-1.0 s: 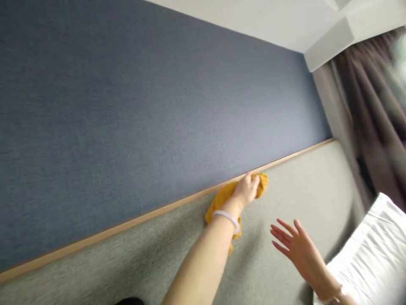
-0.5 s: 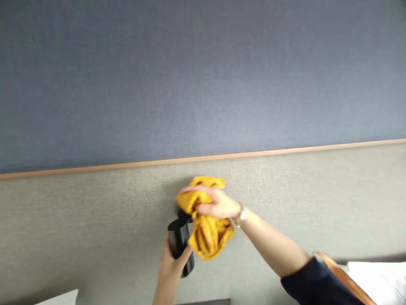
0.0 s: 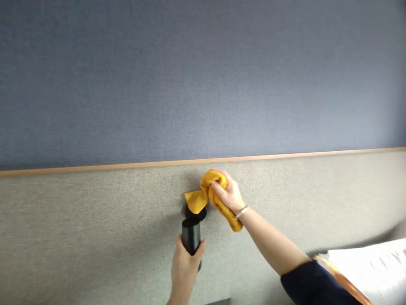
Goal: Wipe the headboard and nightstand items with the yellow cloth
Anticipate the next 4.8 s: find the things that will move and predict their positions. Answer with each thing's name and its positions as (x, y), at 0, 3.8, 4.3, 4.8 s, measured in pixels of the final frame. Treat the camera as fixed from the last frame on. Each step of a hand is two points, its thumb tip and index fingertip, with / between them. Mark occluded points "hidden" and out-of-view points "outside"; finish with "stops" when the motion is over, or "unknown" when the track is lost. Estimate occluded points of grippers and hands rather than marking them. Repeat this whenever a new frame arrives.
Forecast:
yellow cloth: (213, 193) outside outside outside
right hand: (210, 191)/(207, 183) outside outside outside

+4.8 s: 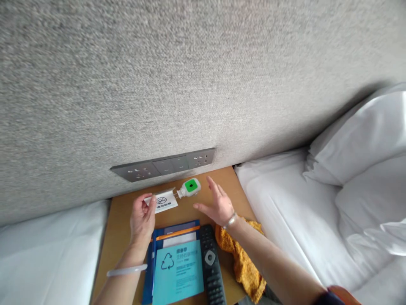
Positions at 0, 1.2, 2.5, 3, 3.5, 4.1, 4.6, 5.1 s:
yellow cloth: (244, 258) (248, 231) (194, 283) outside outside (175, 268) (173, 287) outside
black remote control: (212, 266) (212, 266) hidden outside (139, 279) (113, 278) (130, 273) (133, 286)
light blue recycling card: (178, 271) (178, 271) (178, 271) (178, 271) (175, 282) outside stops
left hand: (155, 197)/(151, 195) (170, 290)/(145, 263) (187, 279)/(194, 268) outside (153, 273)/(138, 276) (130, 274)/(130, 262) (138, 269)/(140, 260) (149, 269)/(145, 272)
right hand: (195, 211)/(207, 182) (237, 199)/(232, 192) (201, 267)/(197, 245) outside outside/(188, 270) (165, 289)/(172, 273) outside outside

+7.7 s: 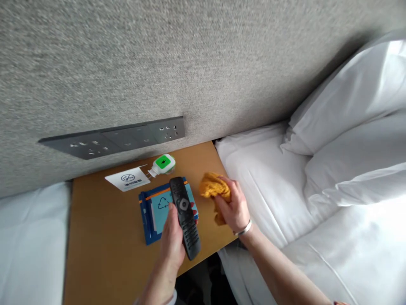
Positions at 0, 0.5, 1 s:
yellow cloth: (215, 192) (226, 215) (227, 241)
right hand: (214, 197)/(212, 181) (227, 217)/(229, 205) (219, 222)/(214, 227)

